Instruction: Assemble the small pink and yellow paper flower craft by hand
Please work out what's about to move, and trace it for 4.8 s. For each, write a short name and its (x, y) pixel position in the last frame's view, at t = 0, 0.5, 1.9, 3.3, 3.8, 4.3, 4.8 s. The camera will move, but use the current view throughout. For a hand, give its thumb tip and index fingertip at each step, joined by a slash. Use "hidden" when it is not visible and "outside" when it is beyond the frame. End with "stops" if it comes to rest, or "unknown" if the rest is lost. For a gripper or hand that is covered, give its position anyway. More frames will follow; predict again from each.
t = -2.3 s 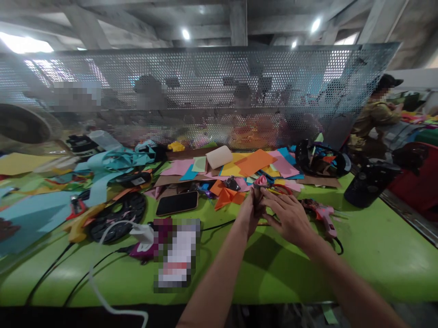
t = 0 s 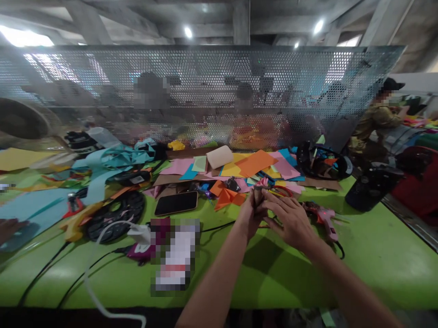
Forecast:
small pink and yellow paper flower craft: (259, 193) (258, 194) (261, 188) (278, 195) stops
left hand: (256, 186)/(261, 197) (256, 186)/(261, 196) (271, 195)/(265, 193) (270, 194)/(275, 193) (274, 195)/(273, 193) stops
right hand: (266, 217)/(261, 208) (266, 217)/(262, 208) (279, 200)/(279, 194) (273, 206)/(271, 195) stops

